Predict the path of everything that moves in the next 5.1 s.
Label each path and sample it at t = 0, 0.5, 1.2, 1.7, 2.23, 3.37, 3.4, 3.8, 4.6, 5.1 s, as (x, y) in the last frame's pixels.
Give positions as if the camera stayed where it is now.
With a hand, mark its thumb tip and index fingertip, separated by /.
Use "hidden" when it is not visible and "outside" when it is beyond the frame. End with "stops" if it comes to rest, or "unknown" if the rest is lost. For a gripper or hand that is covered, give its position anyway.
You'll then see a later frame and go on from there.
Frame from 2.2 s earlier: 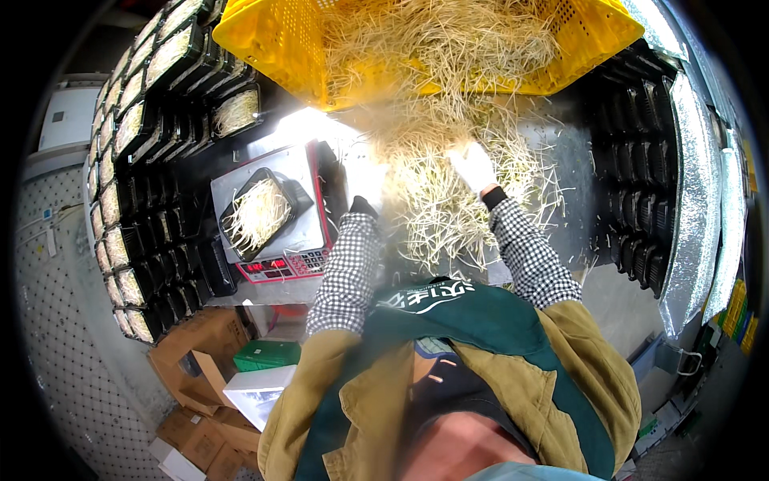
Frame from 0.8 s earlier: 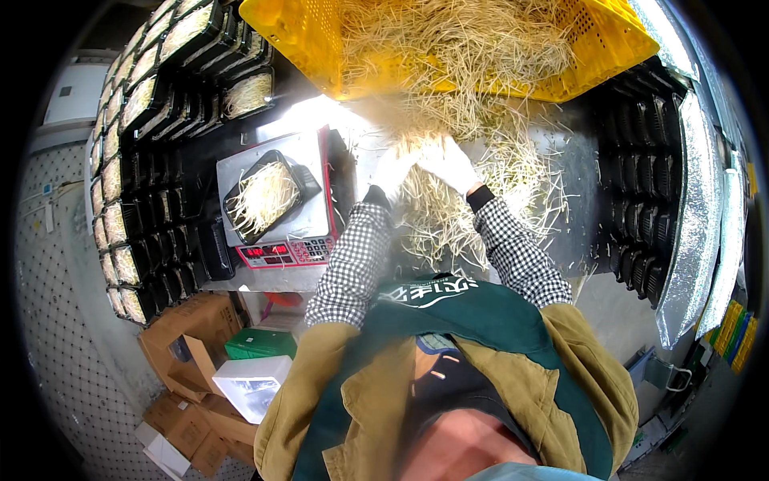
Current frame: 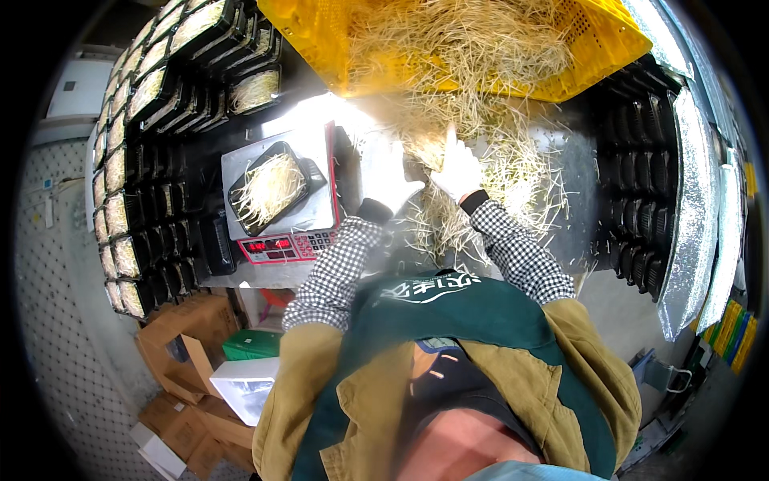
black plastic tray: (269, 188) (269, 188) (269, 188) (281, 180) (287, 184) (291, 192) (293, 189) (300, 184) (315, 178) (301, 186)
handful of bean sprouts: (424, 150) (429, 170) (423, 150) (337, 145) (280, 191) (285, 194) (285, 194) (294, 187) (313, 179) (302, 186)
left hand: (421, 182)/(412, 143) (410, 162)/(419, 140) (395, 210)/(399, 177) (252, 211)/(229, 189) (302, 208)/(269, 167) (241, 180)/(239, 157) (250, 183)/(244, 157) (308, 206)/(286, 159) (298, 183)/(281, 152) (300, 194)/(295, 165)
right hand: (434, 174)/(453, 125) (446, 193)/(445, 144) (444, 171)/(439, 131) (378, 161)/(340, 118) (301, 183)/(277, 168) (304, 169)/(289, 158) (308, 173)/(290, 158) (313, 176)/(291, 161) (345, 183)/(319, 136) (375, 147)/(371, 139)

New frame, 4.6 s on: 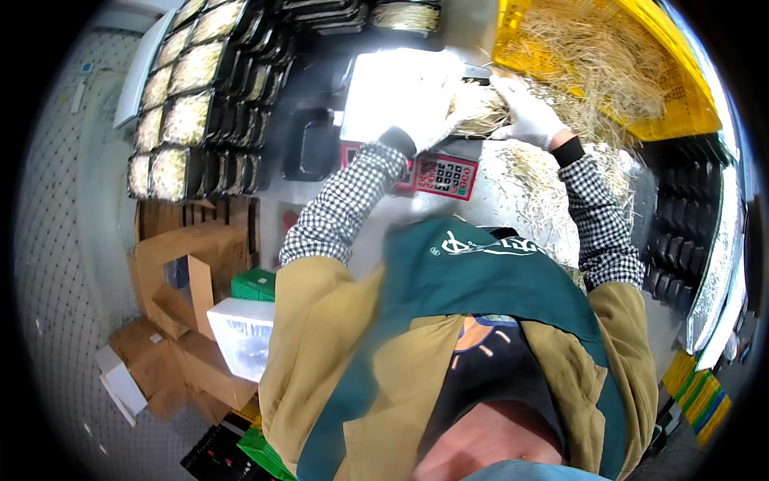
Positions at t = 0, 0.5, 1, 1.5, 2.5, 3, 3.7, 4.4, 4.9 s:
black plastic tray: (472, 111) (472, 108) (459, 112) (454, 114) (456, 114) stops
handful of bean sprouts: (475, 109) (476, 108) (455, 111) (452, 119) (453, 118) (454, 117) (454, 117) (454, 117) (460, 113)
left hand: (460, 106)/(450, 72) (471, 114)/(475, 88) (421, 91)/(418, 75) (464, 138)/(450, 96) (452, 104)/(451, 97) (324, 146)/(305, 133) (313, 147)/(308, 148) (313, 154)/(307, 145) (422, 118)/(408, 89)
right hand: (497, 127)/(492, 77) (551, 108)/(547, 101) (489, 107)/(480, 90) (454, 111)/(453, 100) (470, 105)/(462, 92) (590, 180)/(592, 179) (567, 169)/(565, 157) (594, 112)/(586, 99) (489, 115)/(476, 79)

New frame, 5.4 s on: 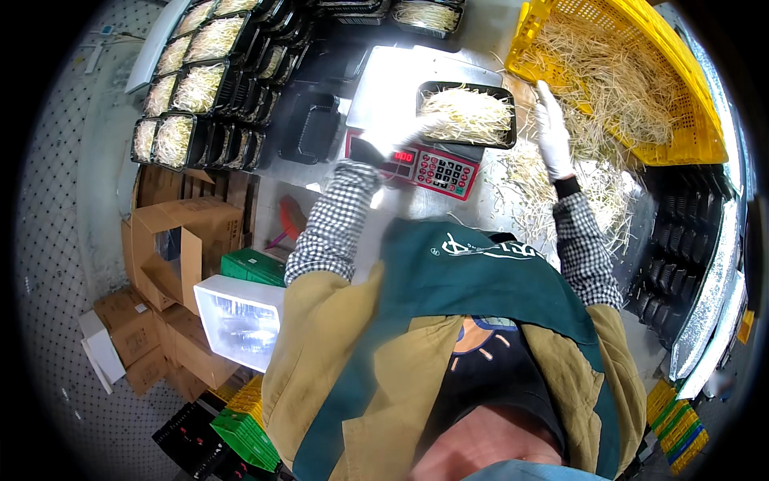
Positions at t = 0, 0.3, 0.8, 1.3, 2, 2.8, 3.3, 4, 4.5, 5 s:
clear plastic lid: hidden hidden hidden hidden hidden hidden hidden (268, 321) (246, 333) (325, 218)
left hand: (439, 115)/(416, 72) (482, 136)/(481, 88) (463, 129)/(462, 79) (329, 66)/(334, 70) (278, 140)/(309, 157) (330, 248)/(345, 253) (300, 284)/(309, 282) (284, 309)/(285, 309) (256, 332)/(254, 332) (362, 236)/(329, 199)
right hand: (538, 107)/(543, 87) (490, 102)/(488, 88) (563, 127)/(560, 111) (586, 223)/(587, 217) (569, 188)/(577, 174) (578, 166)/(576, 150) (493, 209)/(494, 215) (378, 251)/(386, 256) (337, 258)/(342, 254) (415, 190)/(405, 163)

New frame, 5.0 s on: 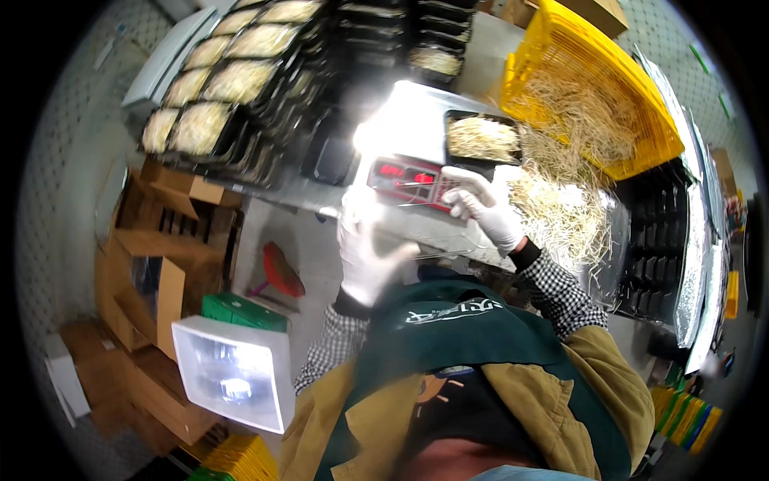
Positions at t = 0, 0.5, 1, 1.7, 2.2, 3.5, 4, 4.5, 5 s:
black plastic tray: (483, 138) (489, 142) (487, 148) (484, 147) (471, 79) (442, 45) stops
black plastic tray: (333, 150) (333, 150) (333, 150) (333, 150) (333, 150) (357, 134) (468, 123) (548, 160) (514, 138)
clear plastic lid: (388, 204) (494, 137) (495, 142) (489, 142) (474, 74) (442, 45) stops
handful of bean sprouts: (483, 138) (491, 143) (490, 150) (483, 147) (469, 79) (442, 45) stops
handful of bean sprouts: hidden hidden hidden hidden hidden (541, 192) (539, 182) (625, 159) (515, 140)
left hand: (407, 236)/(384, 193) (473, 127)/(465, 104) (481, 138)/(469, 113) (453, 119)/(445, 110) (419, 69)/(411, 62) (357, 141)/(343, 139) (448, 133)/(426, 102) (516, 156)/(511, 134) (477, 133)/(478, 112)
right hand: (457, 194)/(446, 171) (503, 121)/(501, 117) (503, 132)/(499, 131) (511, 151)/(513, 157) (502, 95)/(499, 93) (538, 219)/(568, 192) (536, 193)/(540, 173) (608, 168)/(611, 146) (594, 203)/(595, 193)

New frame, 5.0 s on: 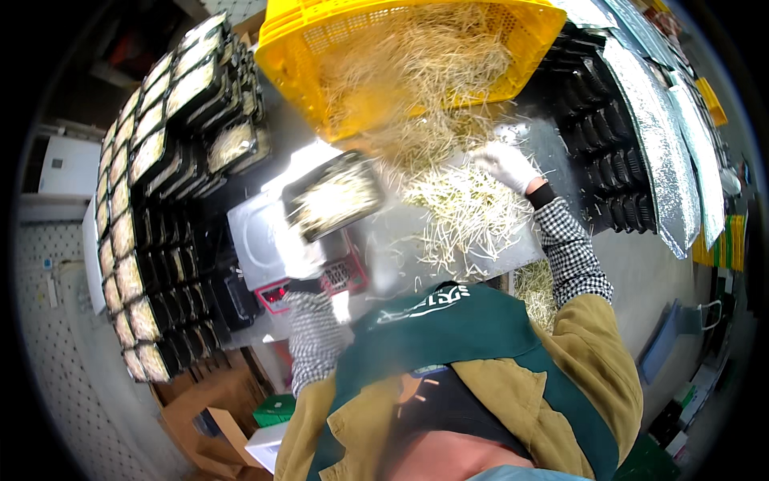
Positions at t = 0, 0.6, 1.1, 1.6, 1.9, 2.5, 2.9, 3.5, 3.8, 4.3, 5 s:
black plastic tray: (334, 196) (284, 221) stops
handful of bean sprouts: (335, 197) (287, 222) stops
large bunch of bean sprouts: hidden (432, 67) (445, 82) (452, 81) (447, 125) (447, 176) (453, 174) (462, 157) (448, 192) (439, 183) (439, 190)
left hand: (300, 222)/(289, 198) (409, 115)/(397, 78) (433, 93)/(421, 58) (436, 94)/(429, 75) (431, 135)/(420, 109) (423, 207)/(408, 155) (418, 201)/(415, 164) (417, 196)/(401, 164) (400, 210)/(392, 201) (433, 197)/(430, 191) (439, 199)/(438, 189)
right hand: (476, 171)/(472, 156) (467, 81)/(453, 56) (459, 60)/(460, 57) (474, 71)/(463, 58) (487, 117)/(463, 96) (467, 172)/(473, 122) (481, 180)/(479, 143) (511, 163)/(511, 129) (497, 180)/(506, 158) (452, 196)/(458, 165) (451, 205)/(454, 172)

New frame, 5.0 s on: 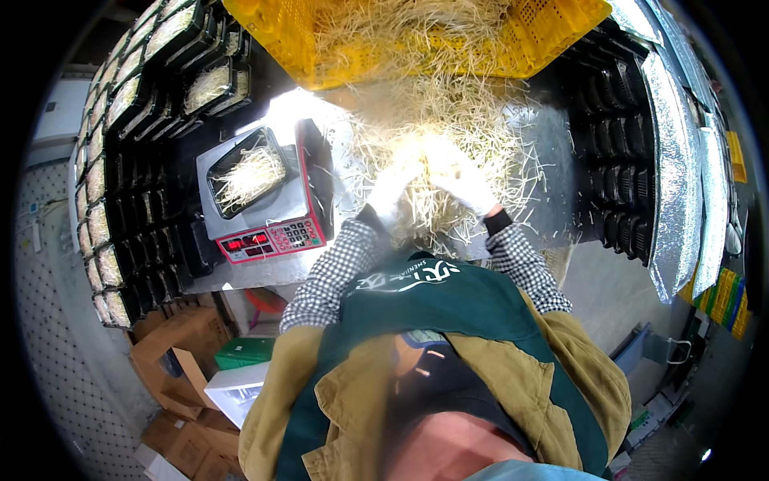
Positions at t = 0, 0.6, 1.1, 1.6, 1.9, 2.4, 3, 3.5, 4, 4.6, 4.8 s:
large bunch of bean sprouts: (423, 159) (418, 155) (420, 156) (418, 165) (413, 147) (418, 170) (435, 171) (437, 132) (400, 153) (401, 159) (397, 159)
left hand: (420, 170)/(422, 158) (409, 163)/(413, 158) (414, 170)/(413, 161) (395, 158)/(389, 150) (397, 145)/(411, 145) (418, 226)/(412, 196) (418, 160)/(426, 147) (392, 190)/(397, 148) (390, 181)/(378, 167) (266, 218)/(257, 201) (217, 206)/(199, 191)
right hand: (433, 178)/(446, 142) (425, 171)/(438, 142) (428, 171)/(457, 140) (435, 164)/(467, 134) (399, 176)/(425, 134) (426, 206)/(431, 152) (460, 183)/(448, 147) (465, 148)/(467, 107) (397, 192)/(388, 139) (413, 182)/(403, 128) (415, 178)/(407, 124)

